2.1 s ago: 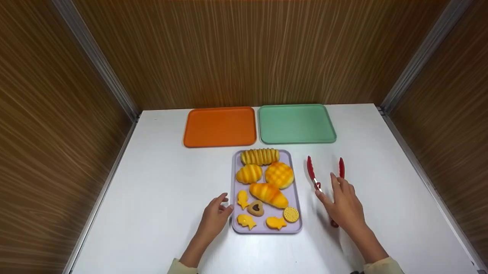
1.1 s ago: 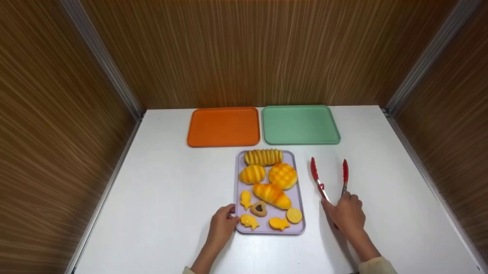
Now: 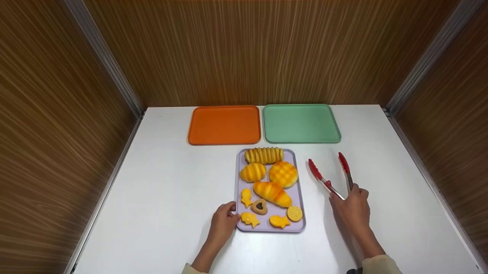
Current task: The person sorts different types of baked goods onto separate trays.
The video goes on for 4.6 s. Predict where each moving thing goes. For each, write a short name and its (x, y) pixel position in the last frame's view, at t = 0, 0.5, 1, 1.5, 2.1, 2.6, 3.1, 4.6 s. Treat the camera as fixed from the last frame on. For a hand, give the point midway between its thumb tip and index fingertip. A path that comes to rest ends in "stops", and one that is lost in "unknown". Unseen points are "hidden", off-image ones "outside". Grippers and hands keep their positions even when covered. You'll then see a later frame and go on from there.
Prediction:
red-tipped metal tongs: (336, 183) (329, 181) (320, 189) (317, 187) (314, 187) (315, 187) (316, 177) (273, 137)
round crosshatched bun: (283, 174) (283, 174) (283, 174) (283, 174) (283, 174) (284, 173) (284, 162) (254, 127)
right hand: (346, 188) (341, 187) (334, 192) (331, 190) (329, 188) (330, 190) (330, 181) (287, 141)

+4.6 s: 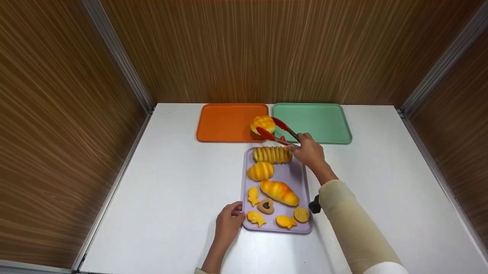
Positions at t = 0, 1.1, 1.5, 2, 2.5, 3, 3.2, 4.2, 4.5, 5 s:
red-tipped metal tongs: (282, 135) (270, 133) (277, 132) (297, 145) (307, 161) (307, 163) (308, 164) (307, 166) (308, 166) (306, 161)
right hand: (296, 140) (282, 137) (291, 137) (311, 149) (321, 164) stops

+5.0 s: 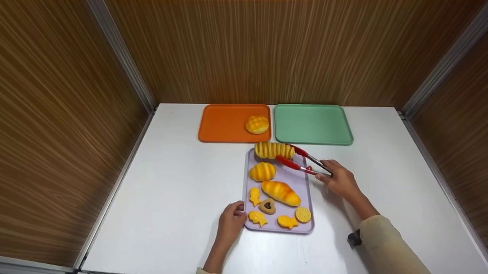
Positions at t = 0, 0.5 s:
red-tipped metal tongs: (308, 162) (289, 154)
long ridged bread: (274, 151) (258, 142)
right hand: (321, 167) (302, 158)

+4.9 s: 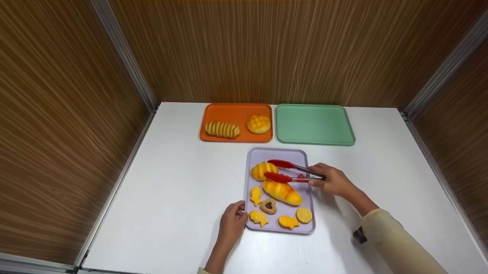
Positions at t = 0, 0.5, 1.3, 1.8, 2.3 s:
red-tipped metal tongs: (298, 174) (301, 169) (289, 146) (278, 138) (270, 133)
small striped bread roll: (265, 170) (266, 165) (263, 137) (257, 131) (253, 126)
right hand: (311, 174) (313, 170) (301, 148) (291, 142) (283, 138)

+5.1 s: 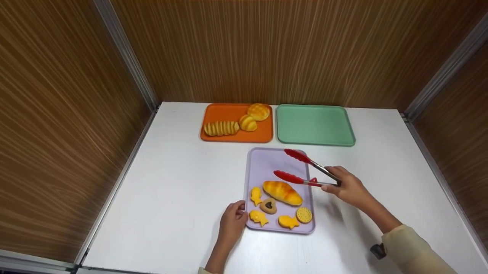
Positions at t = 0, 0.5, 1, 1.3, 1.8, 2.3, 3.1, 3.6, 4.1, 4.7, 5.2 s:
red-tipped metal tongs: (310, 172) (321, 192) (322, 198) (322, 198) (322, 196) (319, 190) (301, 160) (286, 147) (280, 143) (279, 139) (283, 137)
long golden croissant: (282, 193) (282, 193) (282, 192) (282, 191) (283, 187) (278, 180) (265, 149) (258, 138) (255, 133) stops
right hand: (326, 175) (335, 193) (336, 198) (336, 198) (336, 196) (333, 191) (314, 162) (299, 149) (293, 144) (292, 142) (297, 141)

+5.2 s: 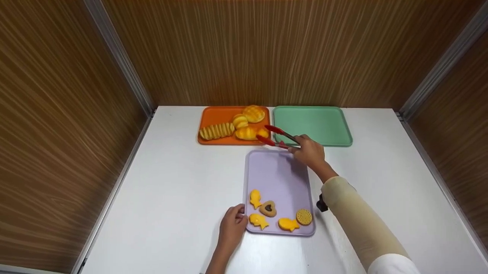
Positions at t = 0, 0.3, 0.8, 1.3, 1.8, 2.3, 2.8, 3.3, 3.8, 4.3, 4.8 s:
red-tipped metal tongs: (281, 139) (284, 142) (292, 153) (298, 176) (303, 197) (302, 205) (302, 202) (303, 199) (311, 187) (325, 169) (341, 155)
heart-shaped cookie: (268, 209) (268, 209) (268, 209) (268, 209) (268, 209) (268, 209) (268, 205) (269, 201) (275, 184) (294, 160) (317, 142)
right hand: (295, 142) (298, 144) (306, 157) (312, 176) (318, 194) (316, 201) (316, 199) (317, 197) (326, 187) (340, 171) (355, 160)

